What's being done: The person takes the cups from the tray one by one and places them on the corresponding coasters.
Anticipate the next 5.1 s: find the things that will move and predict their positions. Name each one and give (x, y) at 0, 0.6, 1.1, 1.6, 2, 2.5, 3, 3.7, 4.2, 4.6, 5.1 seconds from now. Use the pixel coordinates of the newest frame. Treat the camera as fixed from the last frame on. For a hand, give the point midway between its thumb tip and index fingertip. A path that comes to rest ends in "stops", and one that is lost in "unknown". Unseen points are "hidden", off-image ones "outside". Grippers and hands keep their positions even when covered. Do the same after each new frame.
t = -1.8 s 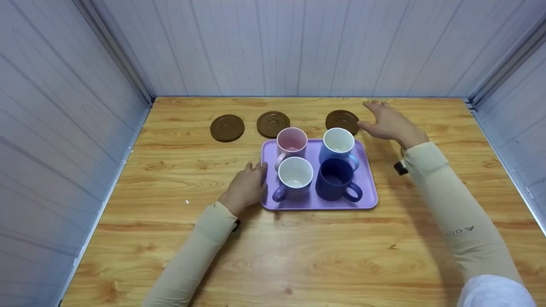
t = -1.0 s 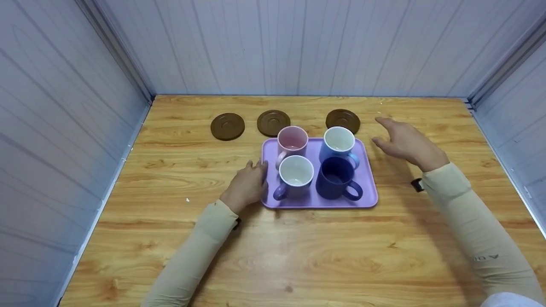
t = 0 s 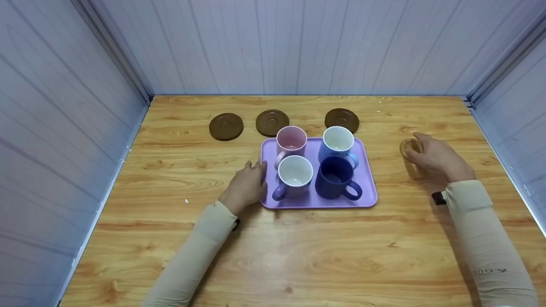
light wooden coaster: (413, 150) (412, 149) (412, 150) (411, 149) (410, 148) (401, 139) (392, 129) (388, 122) stops
right hand: (406, 139) (401, 143) (401, 144) (401, 144) (400, 142) (391, 133) (383, 123) (379, 116) stops

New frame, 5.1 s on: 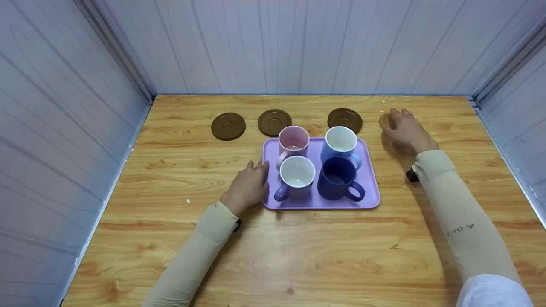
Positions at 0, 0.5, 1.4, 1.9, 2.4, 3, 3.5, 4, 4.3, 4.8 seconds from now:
pink mug: (293, 143) (293, 143) (293, 143) (293, 143) (293, 143) (293, 143) (293, 143) (293, 142) (292, 142) (261, 117)
left hand: (265, 168) (265, 168) (264, 169) (265, 168) (265, 168) (273, 156) (283, 158) (282, 161) (280, 158) (251, 133)
right hand: (385, 114) (376, 125) (361, 159) (361, 167) stops

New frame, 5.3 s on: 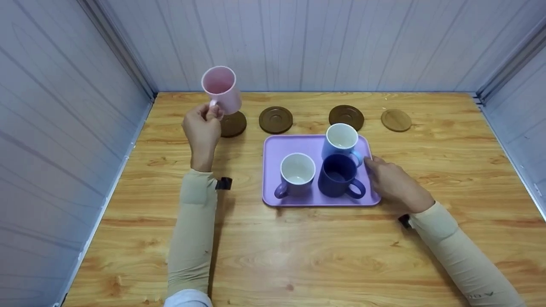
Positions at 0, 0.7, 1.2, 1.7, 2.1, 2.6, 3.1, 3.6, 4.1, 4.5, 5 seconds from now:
pink mug: (222, 90) (219, 103) (223, 109) stops
left hand: (216, 104) (212, 116) (218, 121) (220, 122) (219, 120) (192, 100) (209, 98) (243, 127) (265, 165) (276, 179) (284, 188)

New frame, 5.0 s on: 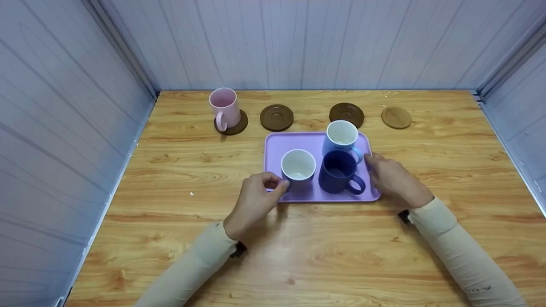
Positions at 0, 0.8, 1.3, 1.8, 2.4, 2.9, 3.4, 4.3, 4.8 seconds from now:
purple mug with white interior: (298, 171) (298, 171) (299, 170) (296, 162) (287, 138) (277, 107) (271, 85) (271, 81) (274, 89)
left hand: (284, 184) (286, 188) (285, 185) (279, 175) (269, 148) (257, 118) (254, 96) (263, 90) (269, 96)

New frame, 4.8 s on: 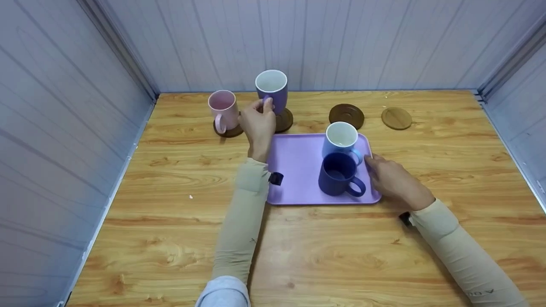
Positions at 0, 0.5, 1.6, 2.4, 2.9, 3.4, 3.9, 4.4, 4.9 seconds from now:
purple mug with white interior: (272, 91) (273, 97) (276, 104) stops
left hand: (268, 99) (273, 105) (277, 111) (276, 112) (264, 104) (266, 100) (272, 111) (273, 130) (269, 145)

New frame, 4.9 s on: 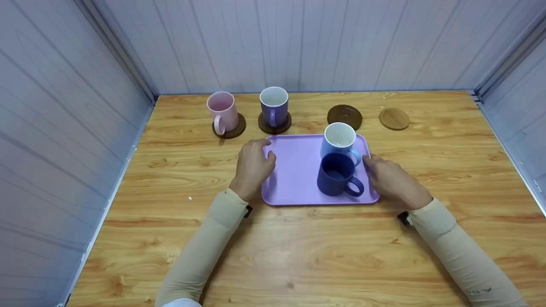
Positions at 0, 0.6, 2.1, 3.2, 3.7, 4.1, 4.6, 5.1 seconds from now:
light blue mug: (339, 140) (339, 140) (339, 140) (338, 140) (339, 140) (339, 140) (340, 141) (351, 131)
left hand: (268, 146) (265, 155) (265, 167) stops
right hand: (361, 162) (361, 161) (362, 163) (350, 158) (350, 157) (350, 158) (351, 157) (360, 146)

